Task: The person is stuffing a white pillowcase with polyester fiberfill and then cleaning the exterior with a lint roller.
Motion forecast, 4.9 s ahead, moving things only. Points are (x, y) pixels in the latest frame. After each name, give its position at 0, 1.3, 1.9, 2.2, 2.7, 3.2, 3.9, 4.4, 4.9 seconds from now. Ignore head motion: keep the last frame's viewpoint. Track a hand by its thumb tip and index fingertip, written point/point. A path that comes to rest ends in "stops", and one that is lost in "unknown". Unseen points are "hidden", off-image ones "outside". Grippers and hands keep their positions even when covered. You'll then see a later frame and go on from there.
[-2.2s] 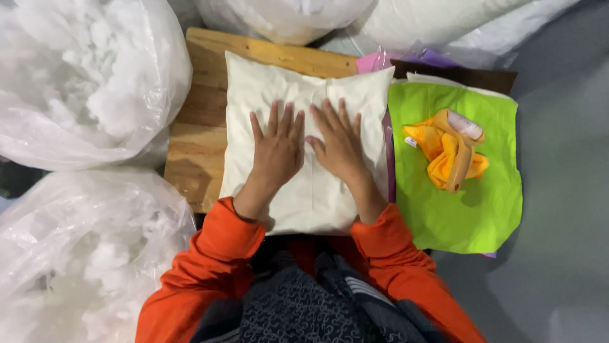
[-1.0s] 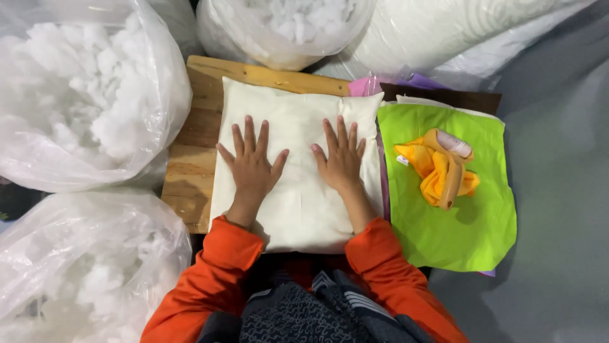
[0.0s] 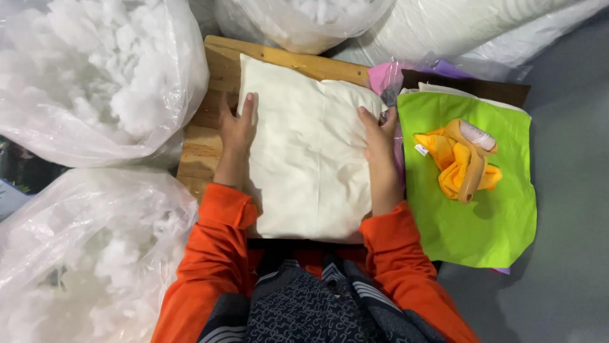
white stuffed pillow: (308, 154) (328, 171) (293, 157) (290, 158) (296, 155) (300, 147) (304, 146) (302, 142) (300, 137)
left hand: (252, 94)/(224, 94) (177, 84)/(169, 119) (303, 138)/(292, 111) (282, 163)/(267, 134) (302, 205)/(291, 170) (246, 106)/(210, 94) (214, 153)/(216, 133) (303, 126)/(299, 101) (310, 98)/(313, 67)
right hand: (353, 104)/(390, 102) (489, 113)/(487, 116) (307, 140)/(308, 114) (299, 171)/(303, 138) (296, 206)/(296, 176) (356, 115)/(363, 102) (412, 164)/(395, 154) (309, 132)/(310, 108) (308, 114)/(311, 89)

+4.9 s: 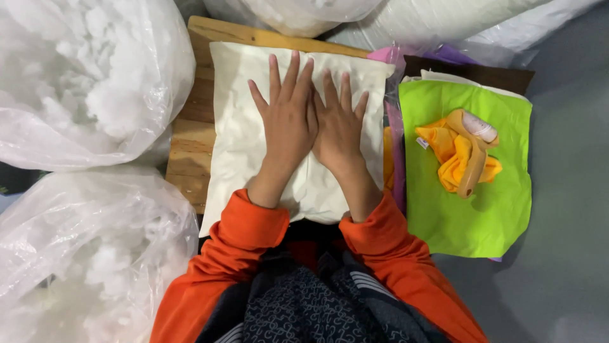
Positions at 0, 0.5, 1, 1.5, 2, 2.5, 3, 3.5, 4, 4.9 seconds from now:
white stuffed pillow: (297, 135) (297, 136) (298, 143) (299, 143) (299, 153) (292, 143) (297, 145) (298, 149) (298, 142) (299, 143)
lint roller with yellow handle: (476, 140) (476, 140) (476, 140) (478, 136) (486, 115) (251, 87) (261, 104) (334, 170) (277, 65) (315, 172)
left hand: (308, 94)/(311, 60) (277, 101)/(249, 78) (294, 164)/(278, 132) (260, 156)/(223, 132) (226, 158)/(216, 138) (224, 153)/(200, 140) (225, 150)/(210, 138) (232, 156)/(210, 142) (262, 169)/(217, 133) (221, 148)/(217, 143)
right hand: (306, 110)/(308, 82) (326, 99)/(337, 75) (295, 172)/(296, 144) (465, 163)/(479, 153) (477, 172)/(501, 138) (256, 115)/(251, 96) (267, 139)/(261, 114) (348, 213)/(339, 185) (283, 91)/(282, 69) (327, 202)/(325, 178)

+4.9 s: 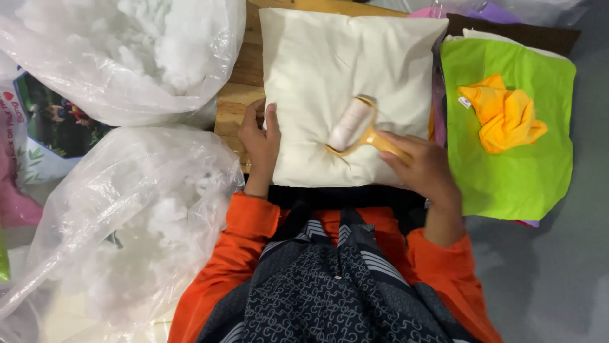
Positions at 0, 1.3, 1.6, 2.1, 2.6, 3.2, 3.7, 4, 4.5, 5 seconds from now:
white stuffed pillow: (347, 99) (349, 104) (351, 104) (353, 95) (354, 93) (349, 112) (349, 102) (347, 103) (347, 104) (352, 105)
lint roller with yellow handle: (360, 131) (303, 143) (405, 161) (344, 60) (332, 38) (438, 156) (399, 27) (427, 83) (424, 102) (430, 62)
left hand: (271, 106)/(266, 101) (261, 109)/(261, 104) (263, 108)/(262, 103) (305, 117)/(265, 90) (291, 103)/(265, 91) (274, 115)/(246, 97) (378, 156)/(362, 109) (376, 157)/(359, 108) (384, 182)/(372, 133) (367, 170)/(345, 117)
right hand: (378, 154)/(376, 130) (331, 155)/(318, 134) (435, 180)/(425, 156) (353, 84)/(350, 67) (341, 63)/(342, 45) (458, 193)/(456, 161) (392, 54)/(399, 32) (420, 119)/(423, 90) (424, 133)/(422, 108) (440, 100)/(437, 71)

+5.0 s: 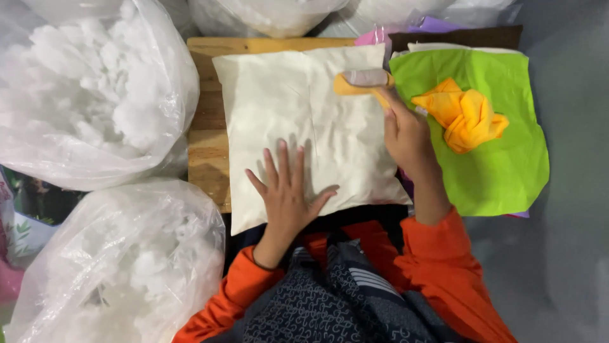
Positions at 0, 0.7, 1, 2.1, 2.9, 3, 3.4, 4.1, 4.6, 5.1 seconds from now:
white stuffed pillow: (308, 133) (311, 132) (305, 130) (305, 130) (297, 121) (293, 119) stops
lint roller with yellow handle: (366, 84) (295, 61) (313, 135) (271, 142) (386, 172) (371, 167) (287, 164) (281, 112) (362, 165) (309, 80)
left hand: (336, 191)/(302, 146) (334, 190)/(286, 148) (329, 194)/(281, 150) (250, 161)/(225, 149) (220, 135)/(224, 157) (216, 144)/(208, 142) (222, 167)/(219, 159) (311, 175)/(259, 137) (310, 180)/(257, 136) (334, 164)/(296, 125)
right hand: (392, 113)/(382, 88) (306, 78)/(300, 60) (332, 162)/(320, 137) (290, 167)/(277, 152) (426, 192)/(408, 170) (408, 191)/(398, 164) (312, 171)/(300, 155) (304, 138)/(291, 118) (387, 195)/(375, 172) (321, 100)/(320, 80)

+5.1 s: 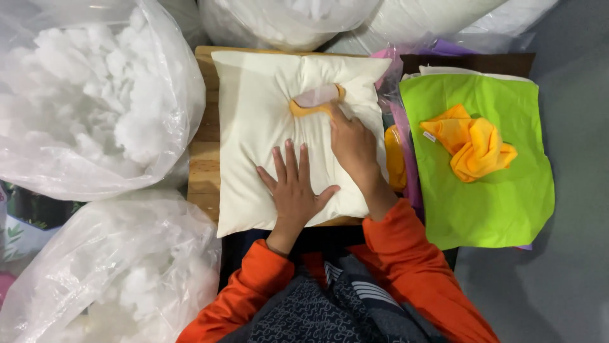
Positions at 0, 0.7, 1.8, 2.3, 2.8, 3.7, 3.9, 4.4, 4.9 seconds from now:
white stuffed pillow: (300, 139) (304, 142) (303, 148) (301, 142) (301, 145) (327, 188) (369, 267) (304, 153) (300, 143)
lint roller with yellow handle: (320, 101) (392, 193) (388, 196) (274, 87) (365, 197) (545, 183) outside (462, 46) (313, 142)
left hand: (339, 187)/(303, 146) (351, 206)/(316, 150) (333, 210)/(299, 164) (318, 207)/(275, 160) (311, 212)/(275, 162) (220, 245)/(212, 235) (137, 285)/(135, 306) (302, 146)/(279, 99) (316, 189)/(279, 151)
right hand: (331, 122)/(330, 101) (417, 221)/(410, 191) (411, 228)/(404, 202) (286, 107)/(284, 86) (384, 227)/(377, 203) (459, 209)/(479, 217) (576, 239)/(603, 246) (417, 93)/(430, 105) (328, 169)/(322, 150)

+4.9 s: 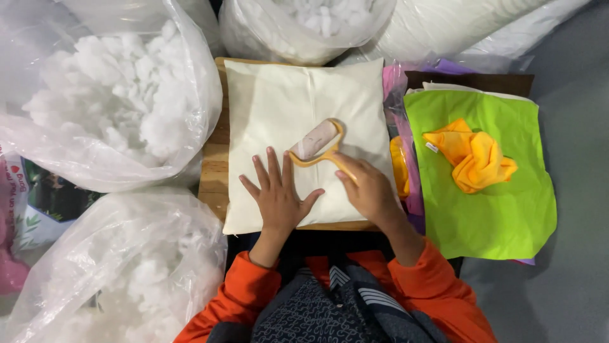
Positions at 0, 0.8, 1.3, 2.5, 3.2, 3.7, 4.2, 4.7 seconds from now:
lint roller with yellow handle: (321, 145) (319, 151) (323, 99) (336, 110) (395, 188) (326, 200) (344, 159) (312, 110)
left hand: (322, 191)/(288, 152) (321, 191)/(271, 155) (344, 198)/(312, 155) (268, 163)/(239, 143) (243, 178)/(232, 176) (243, 181)/(236, 177) (327, 187)/(299, 150) (328, 185)/(294, 152)
right hand: (333, 171)/(329, 153) (334, 177)/(328, 157) (329, 120)/(327, 103) (358, 135)/(346, 119) (420, 202)/(408, 197) (357, 212)/(342, 202) (357, 177)/(347, 163) (318, 129)/(317, 112)

